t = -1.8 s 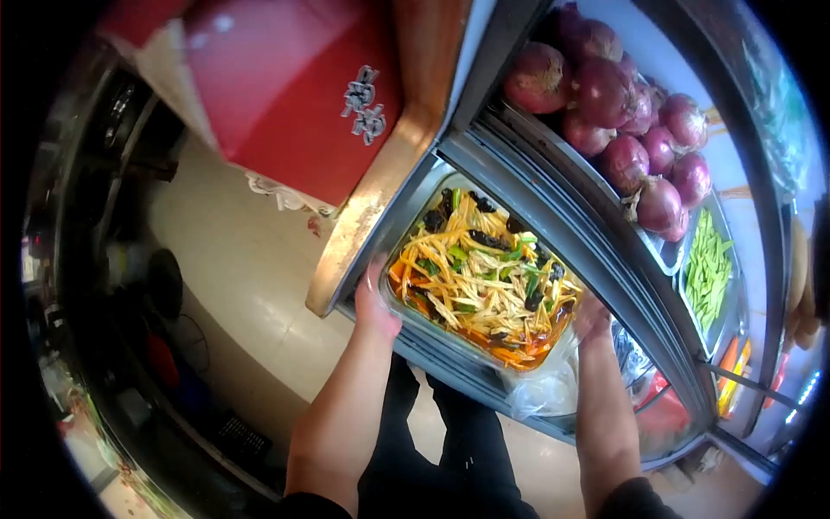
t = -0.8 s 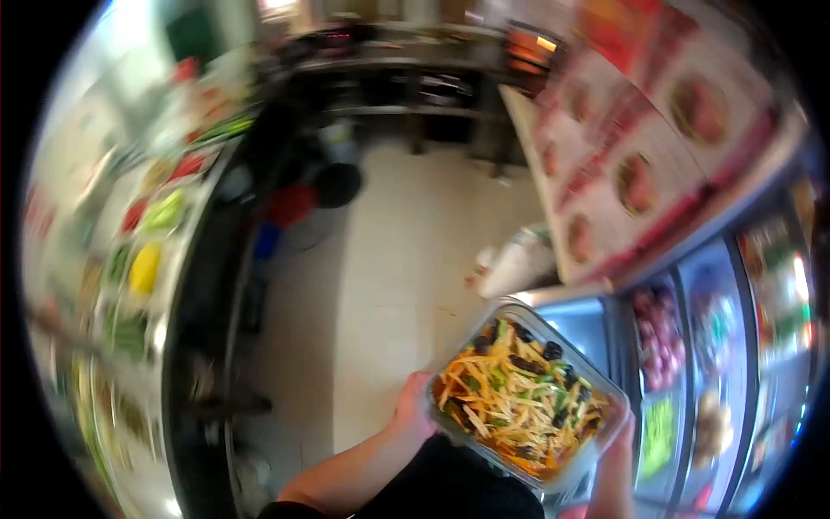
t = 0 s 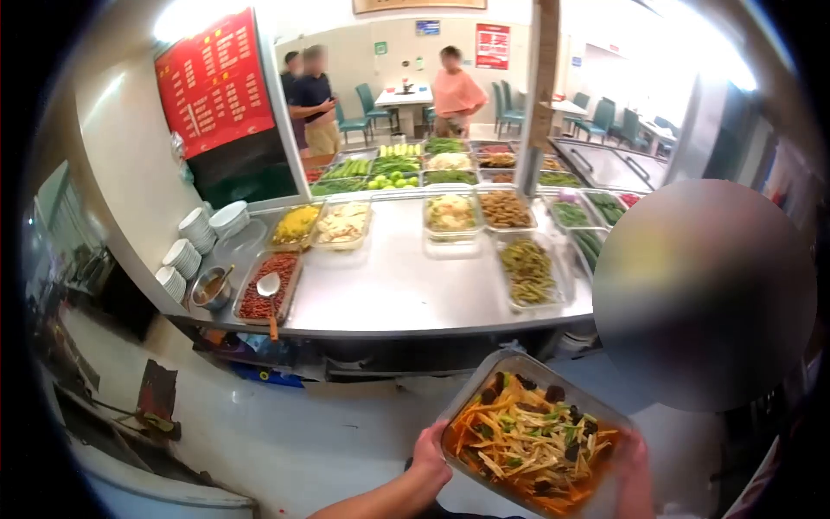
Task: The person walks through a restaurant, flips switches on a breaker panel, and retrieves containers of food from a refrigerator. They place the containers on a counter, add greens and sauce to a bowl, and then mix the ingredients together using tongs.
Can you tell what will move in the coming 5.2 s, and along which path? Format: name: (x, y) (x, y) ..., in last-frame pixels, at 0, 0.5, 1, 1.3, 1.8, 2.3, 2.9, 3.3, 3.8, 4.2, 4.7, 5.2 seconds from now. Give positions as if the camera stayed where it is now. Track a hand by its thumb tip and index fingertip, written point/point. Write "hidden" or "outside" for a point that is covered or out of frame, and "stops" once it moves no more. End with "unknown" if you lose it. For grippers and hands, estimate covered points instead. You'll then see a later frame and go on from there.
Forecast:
clear tray of tofu stick, carrot and black fungus salad: (536, 441) (379, 306) (337, 258) (332, 244) (325, 245) (258, 282) (235, 261) (342, 193) (372, 197) (374, 202) (375, 209) (375, 209)
clear tray of shredded tofu skin in orange sauce: hidden hidden hidden hidden hidden (314, 226) (314, 226) (292, 266) (293, 263) (296, 267) (306, 282) (302, 298)
left hand: (447, 422)/(455, 422) (306, 306)/(322, 304) (272, 278)/(283, 281) (277, 262)/(273, 263) (269, 272)/(268, 270) (202, 329)/(190, 327) (172, 281)/(187, 282) (261, 312)/(266, 320) (264, 315)/(267, 318) (268, 321)/(269, 323) (262, 312)/(260, 310) (253, 323)/(248, 312)
right hand: (632, 427)/(618, 424) (467, 281)/(454, 286) (407, 219)/(396, 225) (409, 247)/(416, 249) (407, 244)/(415, 245) (328, 276)/(335, 283) (308, 267)/(309, 264) (390, 209)/(385, 207) (390, 221)/(390, 228) (391, 225)/(393, 229) (386, 264)/(396, 267) (385, 294)/(392, 293)

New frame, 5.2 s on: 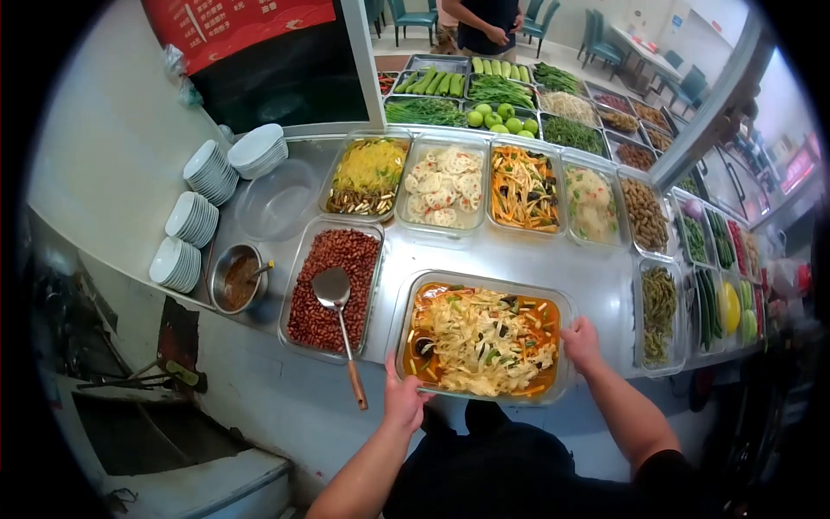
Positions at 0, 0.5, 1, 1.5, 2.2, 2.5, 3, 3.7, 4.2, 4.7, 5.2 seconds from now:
clear tray of shredded tofu skin in orange sauce: (482, 340) (441, 412) (420, 416) (601, 342) (607, 326) (601, 320) (598, 327) stops
clear tray of tofu cubes in broth: hidden (490, 319) (490, 319) (479, 343) (475, 340) (470, 338) (466, 341) (390, 366) (321, 427) (341, 421) (488, 369)
clear tray of round slices in red sauce: hidden hidden hidden hidden hidden hidden hidden (469, 332) (434, 331) (423, 315) (417, 310)
left hand: (422, 379)/(397, 350) (386, 461)/(362, 431) (324, 455)/(309, 412) (475, 384)/(461, 374) (430, 354)/(412, 328) (428, 352)/(408, 324) (428, 356)/(412, 326) (337, 391)/(311, 353) (275, 454)/(248, 420) (291, 445)/(267, 409) (443, 372)/(435, 333)
right hand: (565, 329)/(573, 331) (528, 385)/(539, 385) (522, 400)/(511, 385) (643, 403)/(640, 380) (625, 375)/(622, 359) (619, 372)/(611, 371) (530, 374)/(535, 378) (510, 384)/(506, 383) (455, 389)/(451, 386) (434, 385)/(417, 395) (539, 437)/(529, 406)

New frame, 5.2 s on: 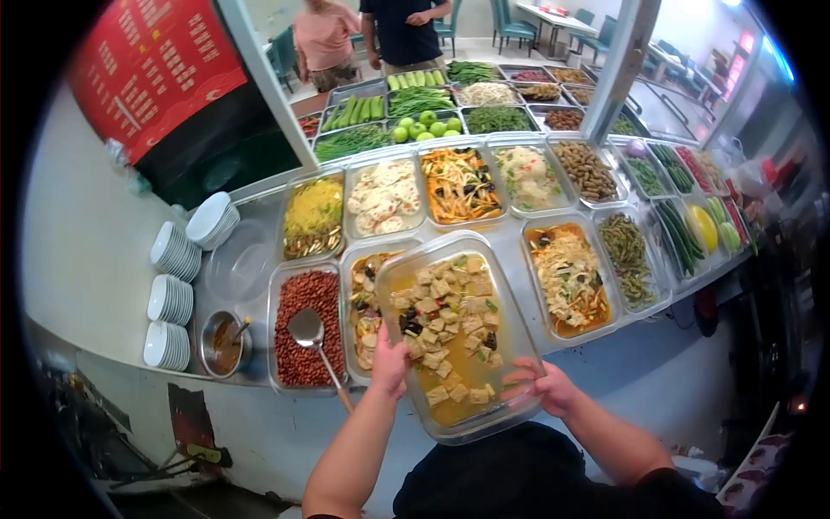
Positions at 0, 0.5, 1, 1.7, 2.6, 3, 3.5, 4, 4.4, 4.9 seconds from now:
clear tray of tofu cubes in broth: (456, 335) (494, 300) (481, 283) (471, 282) stops
metal spatula with wooden handle: (324, 357) (324, 357) (324, 357) (324, 357) (324, 357) (318, 356) (315, 353) (302, 348) (298, 345) (273, 338)
clear plastic mixing bowl: (241, 261) (241, 261) (241, 261) (241, 261) (241, 261) (241, 261) (241, 261) (241, 261) (232, 254) (226, 218)
left hand: (411, 348)/(395, 315) (447, 303)/(432, 281) (435, 280)/(432, 281) (220, 325)/(218, 324) (181, 273)/(185, 278) (203, 231)/(208, 238) (214, 224)/(219, 229) (213, 225)/(216, 231) (209, 256)/(210, 255) (198, 254)/(203, 251)
right hand: (534, 390)/(513, 362) (547, 343)/(528, 331) (531, 329)/(517, 341) (360, 404)/(359, 385) (343, 419)/(359, 397) (344, 410)/(358, 402) (342, 410)/(360, 411) (336, 405)/(350, 404) (338, 406)/(352, 399) (311, 388)/(322, 378)

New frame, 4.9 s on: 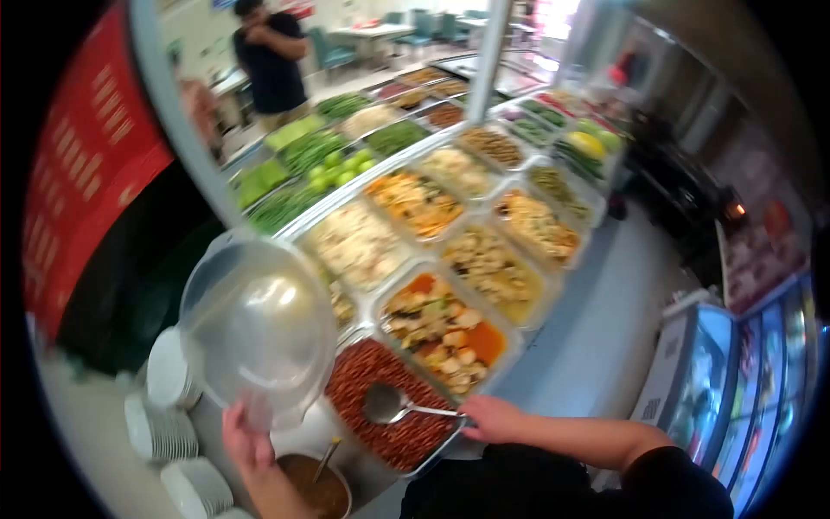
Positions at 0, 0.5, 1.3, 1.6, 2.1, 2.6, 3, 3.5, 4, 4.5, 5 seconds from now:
clear plastic mixing bowl: (258, 330) (551, 286) (608, 249) (666, 255) (695, 280) (700, 278) (688, 277) (653, 248) (596, 235) (526, 234) (486, 234)
sliding glass refrigerator lid: hidden (700, 409) (700, 409) (700, 409) (722, 389) (733, 329) (707, 329) hidden hidden hidden hidden
metal serving tongs: hidden hidden hidden hidden hidden hidden hidden (583, 170) (583, 170) (584, 177) (608, 190)
left hand: (237, 402)/(238, 394) (508, 382)/(501, 360) (591, 254)/(597, 263) (665, 249)/(664, 255) (701, 276)/(698, 280) (702, 276)/(702, 281) (690, 292)/(684, 294) (657, 275)/(650, 274) (624, 277)/(607, 279) (565, 283)/(553, 285) (502, 289)/(489, 286)
right hand: (468, 428)/(467, 413) (593, 374)/(589, 364) (643, 357)/(643, 359) (646, 423)/(642, 426) (690, 392)/(688, 393) (705, 335)/(706, 335) (705, 323)/(705, 322) (658, 249)/(653, 246) (595, 188)/(591, 178) (604, 197)/(602, 188) (615, 213)/(616, 204)

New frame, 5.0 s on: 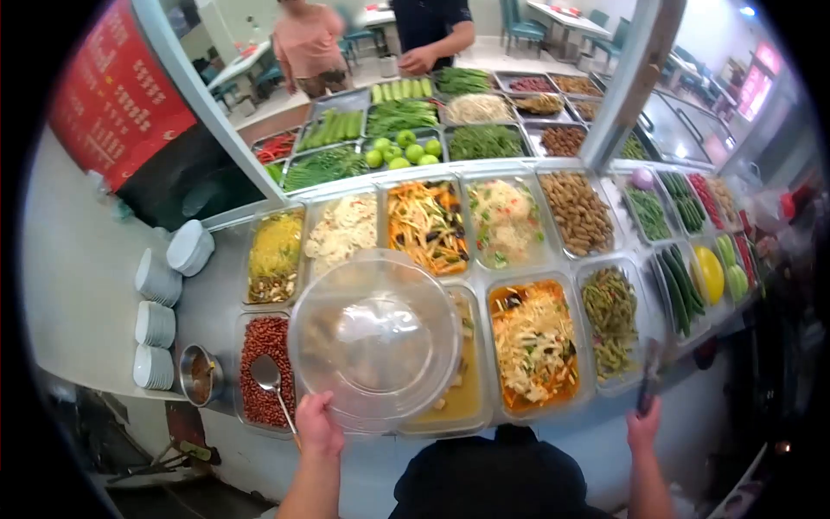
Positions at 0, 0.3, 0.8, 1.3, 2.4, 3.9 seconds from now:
clear plastic mixing bowl: (375, 341) (361, 356) (400, 379) (432, 375) (448, 343) (314, 357)
metal serving tongs: (648, 378) (580, 408) (532, 380) (585, 371) (567, 396) (430, 345)
left hand: (325, 398)/(325, 385) (315, 412)/(316, 394) (354, 435)/(350, 420) (388, 424)/(385, 413) (407, 384)/(408, 382) (282, 404)/(283, 398)
right hand: (631, 412)/(645, 399) (584, 422)/(589, 429) (532, 384)/(538, 402) (593, 389)/(604, 404) (567, 401)/(576, 416) (428, 344)/(436, 364)

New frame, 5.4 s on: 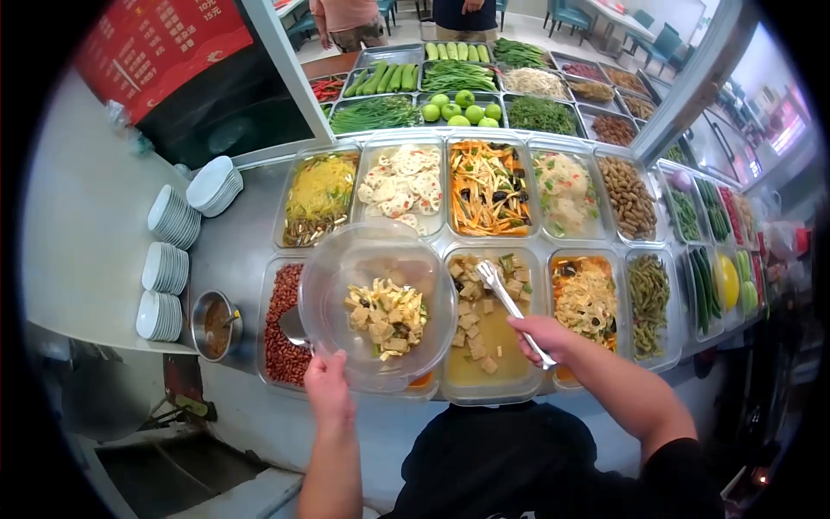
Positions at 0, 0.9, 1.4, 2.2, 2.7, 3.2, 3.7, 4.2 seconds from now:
clear plastic mixing bowl: (377, 306) (400, 283) (402, 287) (419, 253) (390, 264) (424, 248) (452, 263) (383, 332)
metal serving tongs: (515, 313) (556, 246) (514, 213) (559, 213) (487, 205) (510, 214) (530, 286) (491, 314)
left hand: (341, 353)/(341, 349) (360, 335)/(360, 327) (363, 339)/(362, 335) (384, 301)/(384, 297) (355, 316)/(356, 311) (391, 296)/(391, 288) (410, 311)/(410, 303) (347, 396)/(345, 391)
right hand: (510, 318)/(519, 337) (549, 250)/(559, 271) (508, 214)/(524, 228) (560, 226)/(581, 242) (480, 205)/(493, 218) (524, 236)/(551, 254) (556, 312)/(580, 295) (529, 357)/(545, 348)

